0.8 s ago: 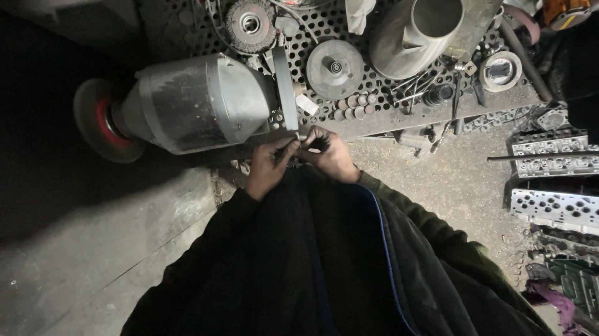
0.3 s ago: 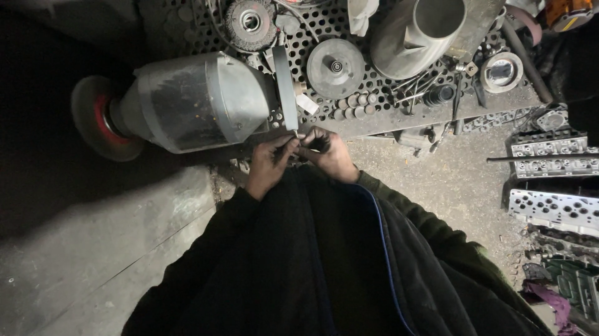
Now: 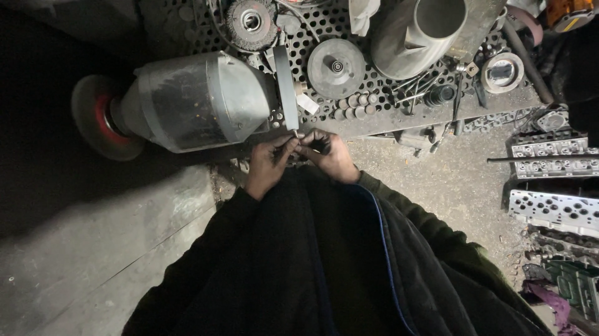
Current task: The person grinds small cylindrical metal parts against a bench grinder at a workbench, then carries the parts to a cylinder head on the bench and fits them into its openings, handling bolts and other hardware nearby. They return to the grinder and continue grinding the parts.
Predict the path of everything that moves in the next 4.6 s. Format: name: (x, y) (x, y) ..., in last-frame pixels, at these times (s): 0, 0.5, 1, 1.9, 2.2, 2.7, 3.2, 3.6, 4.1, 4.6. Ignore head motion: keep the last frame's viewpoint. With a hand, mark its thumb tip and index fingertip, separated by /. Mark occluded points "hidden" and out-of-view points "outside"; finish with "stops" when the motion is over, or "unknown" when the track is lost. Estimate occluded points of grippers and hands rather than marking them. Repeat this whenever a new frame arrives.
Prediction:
metal engine valve: (299, 143) (298, 142) (301, 139) (316, 154) (407, 119) (394, 112) (388, 105) stops
metal engine valve: hidden hidden hidden hidden hidden hidden (359, 153) (306, 151) (300, 156) (300, 150)
left hand: (295, 142)/(296, 137) (295, 143)/(295, 137) (299, 142)/(299, 137) (308, 156)/(306, 150) (324, 169)/(320, 165) (324, 173)/(320, 170) (316, 166)/(319, 161) (298, 151)/(297, 156) (296, 147)/(297, 142) (297, 142)/(299, 136)
right hand: (299, 151)/(298, 147) (303, 151)/(296, 144) (299, 147)/(306, 144) (322, 160)/(316, 156) (397, 118)/(397, 112) (399, 114)/(401, 93) (368, 149)/(364, 146) (315, 171)/(306, 156) (306, 167)/(297, 162) (305, 164)/(297, 156)

